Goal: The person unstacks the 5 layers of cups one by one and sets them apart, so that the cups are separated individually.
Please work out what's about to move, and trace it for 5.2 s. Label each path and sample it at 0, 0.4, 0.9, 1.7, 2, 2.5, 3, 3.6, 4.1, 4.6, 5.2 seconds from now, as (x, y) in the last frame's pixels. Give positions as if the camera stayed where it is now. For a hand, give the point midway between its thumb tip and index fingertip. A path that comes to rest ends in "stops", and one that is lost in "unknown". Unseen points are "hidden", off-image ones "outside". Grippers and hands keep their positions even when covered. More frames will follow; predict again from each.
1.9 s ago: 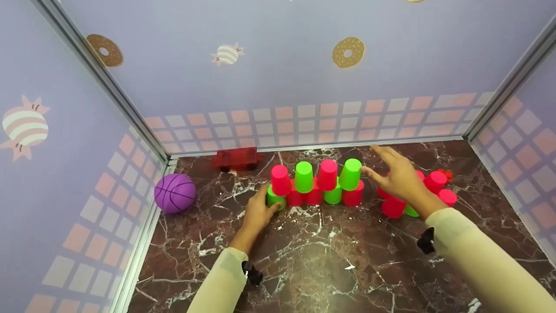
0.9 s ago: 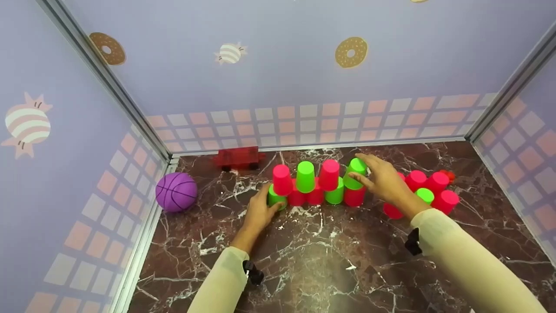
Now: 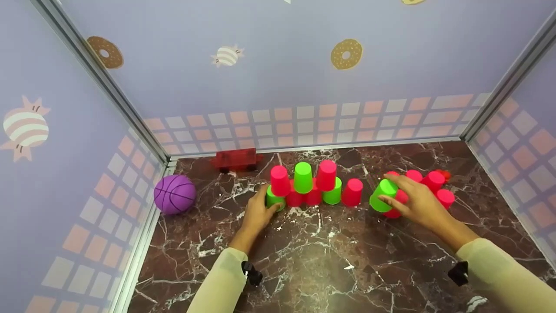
green plastic cup: (383, 196) (392, 215) (401, 224) stops
pink plastic cup: (326, 175) (326, 175) (326, 175) (326, 175) (326, 175) (326, 175) (326, 175) (326, 175) (327, 173) (351, 170) (393, 182)
right hand: (380, 183) (389, 204) (398, 213) (400, 211) (394, 202) (366, 181) (339, 166) (324, 163) (324, 164) (347, 161) (391, 173)

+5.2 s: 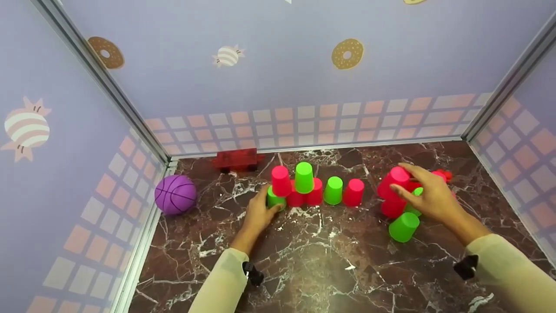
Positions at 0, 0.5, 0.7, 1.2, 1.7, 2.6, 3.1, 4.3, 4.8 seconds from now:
pink plastic cup: (394, 183) (429, 199) (439, 205) (438, 221) (428, 227) stops
green plastic cup: (304, 177) (304, 177) (304, 177) (304, 177) (304, 177) (304, 177) (304, 177) (310, 178) (353, 176)
right hand: (393, 173) (426, 187) (436, 194) (436, 210) (424, 218) (415, 192) (348, 168) (304, 168) (348, 166)

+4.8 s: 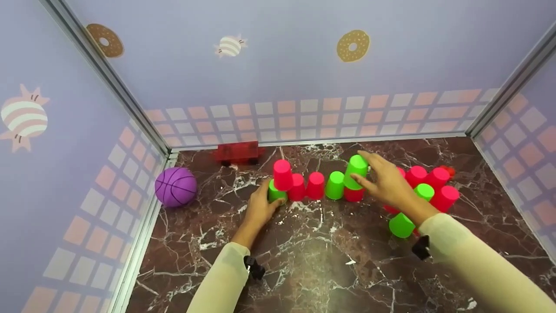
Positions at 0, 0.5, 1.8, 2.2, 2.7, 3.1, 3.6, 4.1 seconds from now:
green plastic cup: (356, 171) (405, 181) (458, 213) (455, 220) stops
right hand: (351, 160) (401, 170) (453, 202) (451, 212) (453, 205) (418, 176) (329, 161) (287, 161)

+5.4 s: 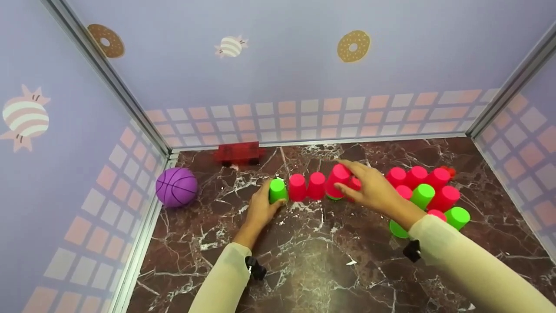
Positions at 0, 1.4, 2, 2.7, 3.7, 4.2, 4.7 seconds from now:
pink plastic cup: (338, 181) (409, 243) (416, 248) (410, 248) stops
pink plastic cup: (354, 185) (354, 185) (354, 185) (354, 185) (354, 188) (366, 182) (369, 178)
right hand: (334, 170) (407, 234) (413, 240) (402, 207) (353, 176) (366, 169) (360, 167)

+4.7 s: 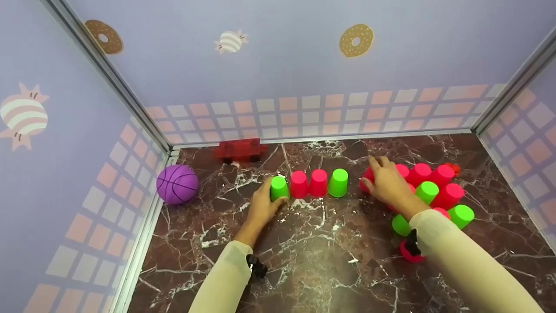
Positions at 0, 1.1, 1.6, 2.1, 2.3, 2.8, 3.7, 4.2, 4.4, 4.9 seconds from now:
green plastic cup: (338, 183) (341, 188) (367, 197) (371, 197) stops
pink plastic cup: (318, 183) (318, 183) (318, 183) (318, 183) (318, 183) (318, 183) (316, 184) (324, 192) (338, 203) (376, 221)
right hand: (363, 164) (338, 177) (365, 186) (370, 187) (371, 187) (360, 180) (311, 173) (319, 181) (334, 192) (370, 210)

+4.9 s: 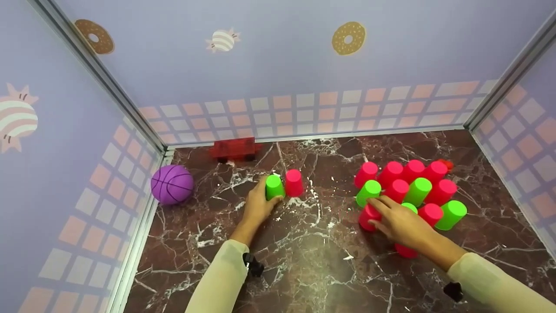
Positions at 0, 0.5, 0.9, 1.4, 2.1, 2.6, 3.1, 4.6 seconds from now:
pink plastic cup: (294, 183) (294, 183) (294, 183) (294, 183) (292, 182) (308, 181) (335, 175) (336, 172)
green plastic cup: (275, 186) (274, 186) (275, 186) (275, 187) (275, 187) (275, 186) (274, 187) (340, 194)
left hand: (274, 183) (274, 183) (274, 183) (274, 183) (273, 183) (275, 184) (274, 184) (337, 191)
right hand: (364, 207) (371, 210) (369, 206) (329, 181) (285, 173) (301, 170) (331, 161) (332, 163)

